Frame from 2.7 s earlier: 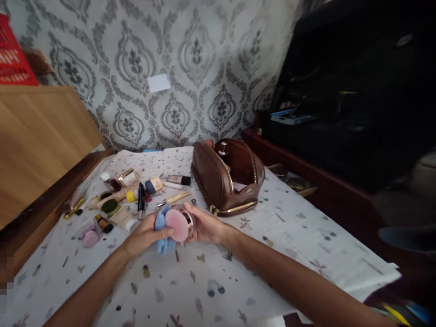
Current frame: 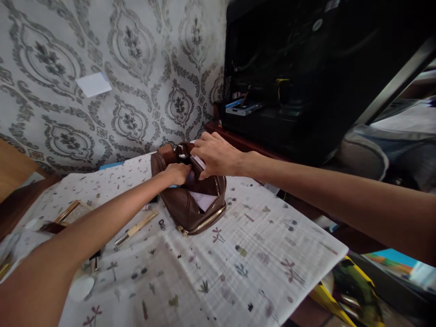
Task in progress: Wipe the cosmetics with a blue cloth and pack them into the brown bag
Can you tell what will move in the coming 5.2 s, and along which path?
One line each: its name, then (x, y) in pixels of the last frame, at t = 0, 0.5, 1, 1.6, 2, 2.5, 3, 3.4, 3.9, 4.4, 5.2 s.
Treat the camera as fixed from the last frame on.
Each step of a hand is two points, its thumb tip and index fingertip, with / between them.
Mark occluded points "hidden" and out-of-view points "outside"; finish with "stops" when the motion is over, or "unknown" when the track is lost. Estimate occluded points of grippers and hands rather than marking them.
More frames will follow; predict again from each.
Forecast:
blue cloth: (173, 185) (173, 185) (173, 186) (172, 187) (171, 187) (164, 186) (163, 188) (185, 180) stops
round pink compact jar: (198, 164) (193, 167) (192, 169) (193, 170) (191, 170) (195, 171) (195, 172) (194, 171) (195, 176) (193, 176) (191, 176)
right hand: (199, 177)/(195, 159) (196, 177)/(194, 161) (197, 176)/(190, 165) (196, 173)/(192, 164) (195, 174)/(191, 167) (195, 173)/(194, 165) (197, 173)/(194, 164) (197, 175)/(195, 165) (196, 172)/(193, 169) (194, 171)/(189, 170) (193, 170)/(189, 170)

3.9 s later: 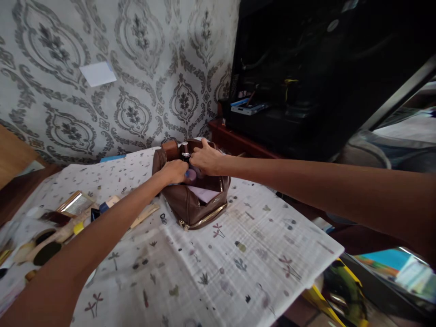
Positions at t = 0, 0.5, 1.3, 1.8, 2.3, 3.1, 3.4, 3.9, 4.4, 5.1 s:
blue cloth: (187, 175) (188, 175) (185, 175) (176, 175) (177, 173) (186, 174) (185, 175) (175, 179) (151, 211) (160, 213)
left hand: (191, 181)/(185, 173) (188, 181)/(185, 172) (189, 181)/(185, 173) (186, 161)/(185, 161) (184, 156)/(185, 152) (189, 181)/(185, 173) (187, 180)/(184, 173) (185, 173)/(185, 167) (161, 181)/(181, 168) (158, 190)/(161, 173)
right hand: (200, 168)/(196, 165) (198, 167)/(192, 166) (197, 166)/(193, 166) (199, 160)/(197, 159) (201, 166)/(199, 168) (201, 165)/(197, 163) (198, 165)/(193, 163) (196, 165)/(193, 162) (196, 193)/(189, 196) (184, 177)/(180, 176)

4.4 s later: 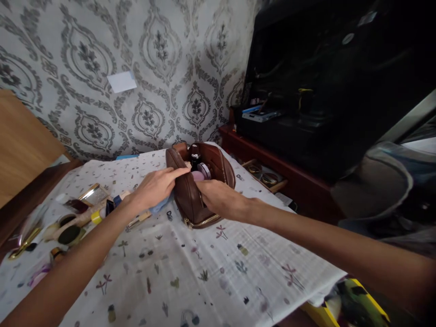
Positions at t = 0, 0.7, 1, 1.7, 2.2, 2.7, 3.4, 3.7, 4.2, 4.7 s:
blue cloth: (159, 205) (167, 208) (167, 209) (164, 210) (163, 211) (159, 186) (152, 167) (151, 168) (153, 169) (154, 172)
left hand: (171, 179)/(189, 169) (167, 187)/(171, 171) (167, 189)/(169, 172) (166, 189)/(170, 171) (167, 189)/(171, 170) (166, 162)/(172, 152) (185, 185)/(177, 177) (183, 187)/(178, 176) stops
right hand: (202, 192)/(195, 195) (191, 177)/(188, 177) (190, 176)/(186, 176) (181, 182)/(176, 177) (188, 180)/(182, 173) (191, 177)/(185, 172) (192, 177)/(192, 177) stops

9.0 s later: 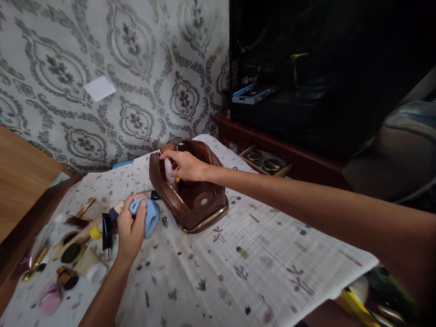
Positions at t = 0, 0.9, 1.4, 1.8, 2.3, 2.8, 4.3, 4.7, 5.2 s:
blue cloth: (149, 214) (144, 196) (147, 182) (144, 184) (141, 186) (142, 185) (147, 257) stops
lilac cosmetic tube: (170, 171) (169, 168) (169, 165) (165, 168) (160, 167) hidden hidden hidden hidden
left hand: (142, 199)/(146, 200) (150, 177)/(161, 173) (151, 168)/(157, 167) (146, 169)/(151, 166) (144, 170)/(149, 169) (145, 169)/(153, 165) (152, 234)/(157, 224) (159, 259)/(159, 254) (156, 262)/(157, 257)
right hand: (173, 173)/(159, 160) (172, 173)/(161, 157) (171, 172)/(160, 159) (161, 177)/(150, 170) (163, 184)/(155, 174) (163, 182)/(157, 176) (169, 191)/(166, 186) (172, 181)/(167, 177) (175, 182)/(168, 180)

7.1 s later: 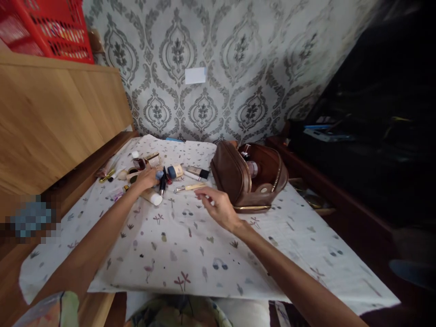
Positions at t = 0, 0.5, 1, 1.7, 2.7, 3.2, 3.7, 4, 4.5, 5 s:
blue cloth: (159, 175) (168, 186) (179, 204) (190, 205) (184, 205) (183, 207) (185, 209) (186, 220) (212, 221) (233, 152)
yellow-capped cosmetic bottle: hidden hidden (191, 205) (196, 200) (196, 199) (197, 201) (199, 198) (190, 201) (205, 200) (257, 164)
left hand: (158, 181)/(157, 173) (173, 186)/(171, 176) (185, 188)/(184, 190) (196, 207)/(193, 189) (194, 203)/(192, 191) (193, 201)/(191, 193) (192, 193)/(192, 192) (197, 203)/(197, 194) (223, 205)/(216, 194) (256, 152)/(248, 150)
right hand: (200, 194)/(193, 194) (192, 193)/(186, 189) (193, 198)/(189, 194) (196, 193)/(192, 196) (198, 194)/(193, 197) (198, 192)/(193, 199) (198, 194)/(194, 197) (196, 198)/(186, 194) (229, 207)/(224, 186) (276, 166)/(278, 160)

